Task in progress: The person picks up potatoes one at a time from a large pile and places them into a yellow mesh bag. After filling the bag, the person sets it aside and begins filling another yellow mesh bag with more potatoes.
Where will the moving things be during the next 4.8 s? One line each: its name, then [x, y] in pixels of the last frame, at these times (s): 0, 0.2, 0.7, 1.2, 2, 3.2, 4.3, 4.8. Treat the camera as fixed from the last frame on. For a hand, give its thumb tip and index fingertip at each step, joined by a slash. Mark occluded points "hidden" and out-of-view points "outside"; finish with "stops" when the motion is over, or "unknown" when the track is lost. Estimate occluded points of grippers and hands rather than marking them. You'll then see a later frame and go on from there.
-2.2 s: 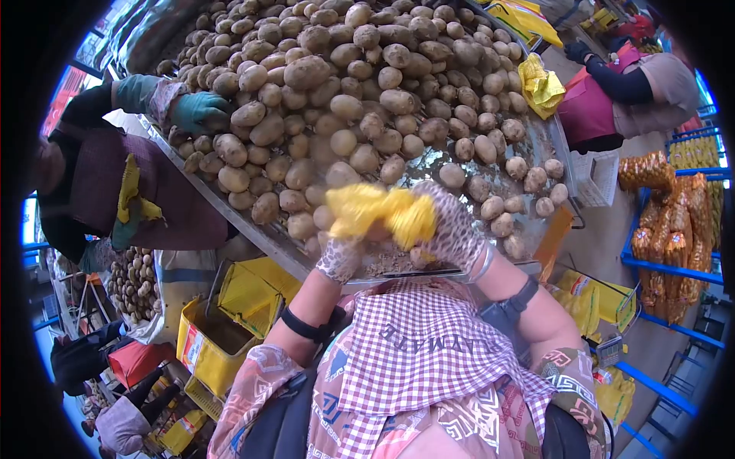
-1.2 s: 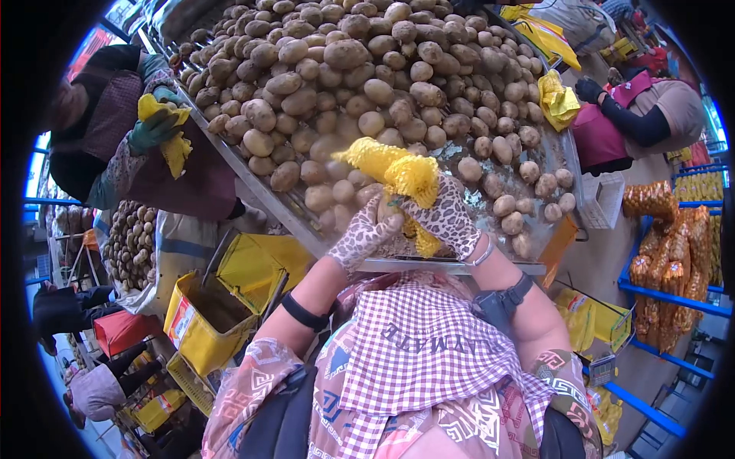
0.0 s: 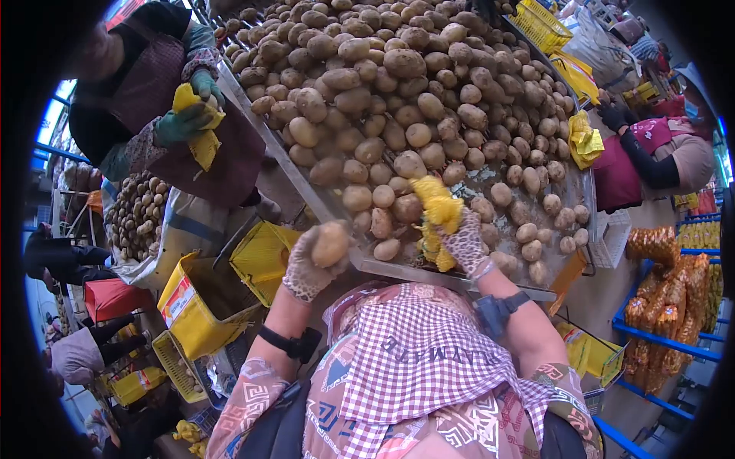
yellow mesh bag: [439, 215] [496, 220] [497, 223] [458, 174] [444, 197] [486, 210] [517, 238] [538, 223]
large oval potato: [330, 244] [265, 258] hidden hidden hidden hidden hidden hidden
brown potato: [410, 165] [410, 165] [410, 169] [414, 181] [422, 203] [288, 240] hidden hidden
pale round potato: hidden hidden hidden hidden [432, 157] [432, 157] [430, 157] [450, 154]
left hand: [317, 229]/[335, 220] [260, 243]/[265, 241] [424, 187]/[418, 148] [425, 156]/[447, 168] [420, 168]/[441, 177] [272, 226]/[293, 215] [434, 169]/[439, 145] [455, 139]/[459, 136]
right hand: [432, 229]/[443, 210] [490, 221]/[498, 211] [492, 230]/[508, 220] [473, 197]/[488, 172] [449, 208]/[460, 186] [484, 216]/[489, 207] [511, 241]/[518, 237] [528, 221]/[539, 218]

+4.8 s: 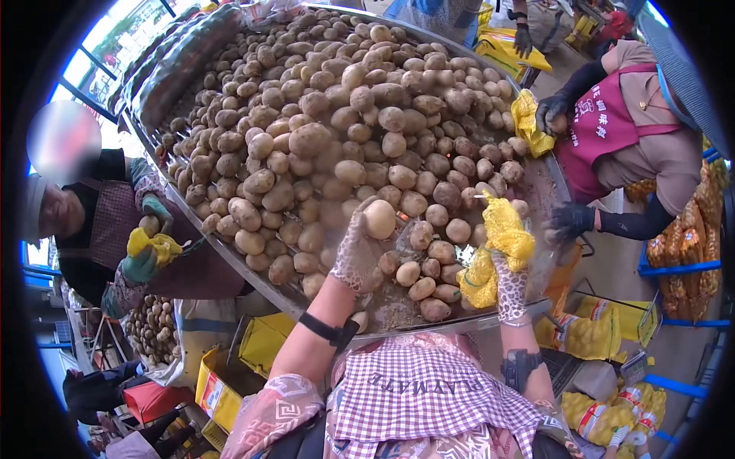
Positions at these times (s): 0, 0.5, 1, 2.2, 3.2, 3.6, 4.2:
yellow mesh bag: [500, 247] [438, 213] [408, 256] [469, 255] [343, 282] [431, 288] [542, 329]
pale round potato: [379, 219] [372, 238] [360, 309] hidden hidden hidden hidden
brown potato: hidden hidden hidden [360, 278] [341, 306] hidden hidden
left hand: [367, 214]/[379, 200] [385, 259]/[359, 218] [360, 321]/[349, 287] [341, 260]/[373, 264] [318, 284]/[354, 278] [341, 299]/[348, 294] [436, 296]/[405, 255]
right hand: [487, 251]/[501, 239] [420, 242]/[430, 212] [409, 266]/[413, 249] [456, 268]/[472, 248] [345, 294]/[342, 271] [426, 300]/[433, 281] [538, 331]/[545, 325]

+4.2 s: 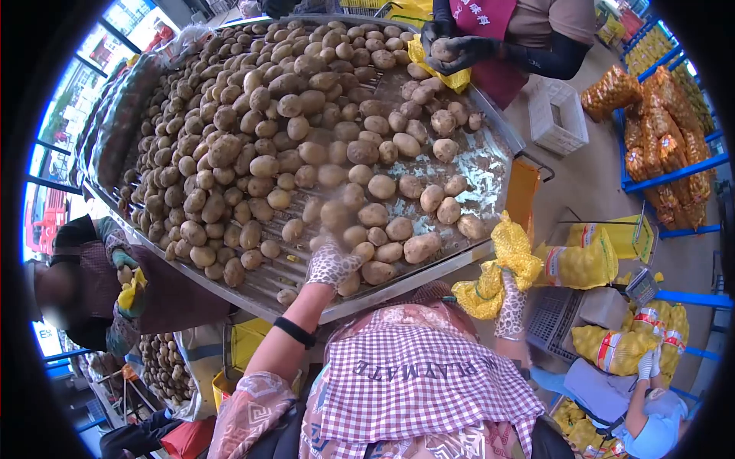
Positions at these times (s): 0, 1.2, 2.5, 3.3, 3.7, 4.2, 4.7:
yellow mesh bag: [505, 266] [512, 231] [349, 245] [289, 277] [448, 232] [482, 223] [472, 195]
left hand: [365, 256]/[328, 225] [381, 158]/[367, 136] [211, 373]/[212, 352] [164, 404]/[161, 394] [259, 304]/[243, 284] [307, 224]/[285, 205] [288, 183]/[275, 158]
right hand: [501, 270]/[510, 262] [512, 230]/[520, 224] [356, 250]/[358, 234] [290, 279]/[293, 271] [451, 230]/[442, 227] [486, 221]/[480, 219] [475, 192]/[472, 192]

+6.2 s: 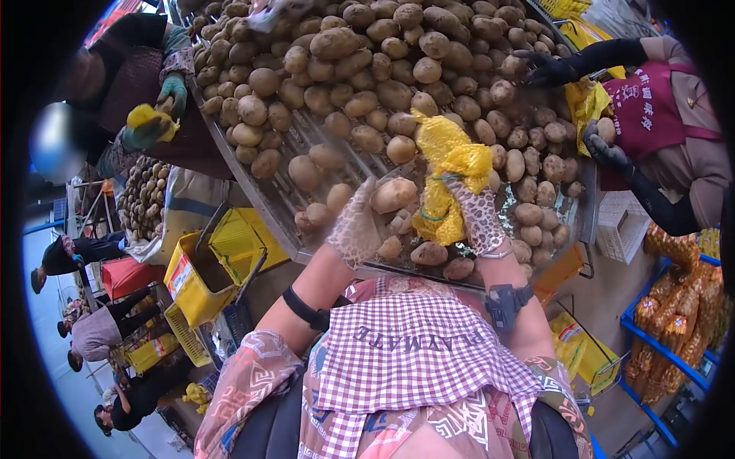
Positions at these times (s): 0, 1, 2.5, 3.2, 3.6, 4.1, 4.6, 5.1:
yellow mesh bag: [450, 172] [397, 217] [371, 174] [381, 195] [495, 220] [471, 221] [403, 192] [469, 213]
long pale potato: [394, 195] [304, 237] hidden hidden hidden hidden hidden hidden
large oval potato: [304, 173] [304, 173] [316, 211] [298, 227] hidden hidden hidden hidden
small pale potato: [339, 197] [339, 197] [339, 197] [339, 197] [339, 197] [350, 199] [338, 216] [240, 244]
left hand: [376, 180]/[398, 181] [294, 244]/[309, 211] [284, 201]/[319, 186] [266, 229]/[295, 201] [227, 234]/[219, 228] [358, 224]/[353, 183] [312, 211]/[353, 203] [225, 240]/[238, 234]
right hand: [446, 176]/[445, 167] [389, 233]/[400, 211] [357, 177]/[370, 165] [373, 207]/[390, 186] [492, 219]/[499, 209] [457, 226]/[472, 211] [376, 218]/[395, 190] [464, 218]/[465, 212]

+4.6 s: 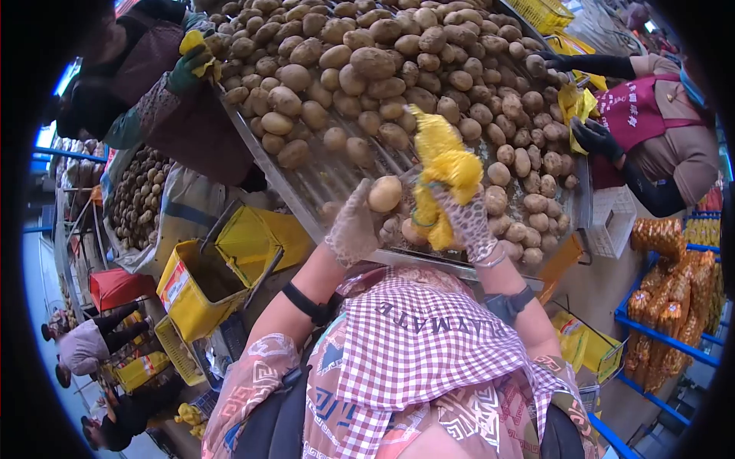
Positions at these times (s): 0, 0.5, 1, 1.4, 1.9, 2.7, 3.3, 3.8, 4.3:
yellow mesh bag: [446, 172] [489, 201] [558, 253] [553, 290] [512, 204] [491, 208] [446, 189] [494, 212] [488, 221]
small pale potato: [385, 194] [254, 240] hidden hidden hidden hidden hidden hidden hidden
long pale potato: hidden hidden hidden [479, 190] [490, 211] [434, 194] [371, 215] [255, 241] hidden
left hand: [369, 183]/[401, 182] [241, 234]/[254, 229] [424, 204]/[421, 174] [480, 179]/[488, 177] [490, 206]/[491, 193] [426, 178]/[456, 187] [354, 197]/[395, 206] [251, 231]/[238, 226] [347, 183]/[355, 176]
right hand: [423, 195]/[435, 172] [486, 205]/[483, 201] [564, 249]/[557, 243] [555, 288]/[556, 286] [507, 205]/[507, 199] [485, 201]/[481, 197] [442, 187]/[446, 182] [497, 207]/[494, 204] [491, 219]/[493, 213]

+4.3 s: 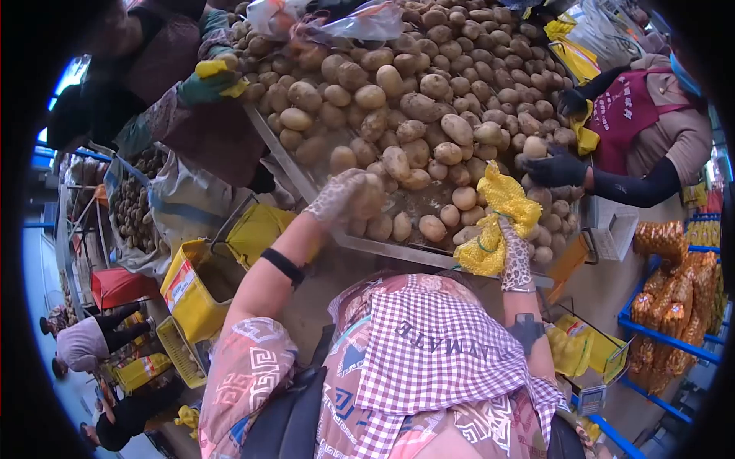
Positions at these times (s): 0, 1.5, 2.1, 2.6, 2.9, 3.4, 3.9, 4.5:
yellow mesh bag: [501, 218] [399, 188] [414, 174] [437, 168] [434, 205] [530, 226] [531, 250] [486, 168]
big pale potato: [365, 196] [394, 214] [390, 207] [377, 204] [340, 241] hidden hidden hidden
left hand: [368, 177]/[374, 172] [390, 187]/[405, 184] [375, 178]/[396, 179] [359, 174]/[391, 173] [325, 205]/[357, 208] [268, 205]/[260, 199] [463, 152]/[471, 122] [482, 151]/[493, 158]
right hand: [504, 215]/[505, 211] [401, 210]/[408, 176] [409, 188]/[414, 171] [425, 179]/[428, 167] [432, 207]/[432, 200] [536, 222]/[528, 221] [538, 250]/[531, 248] [508, 183]/[521, 164]

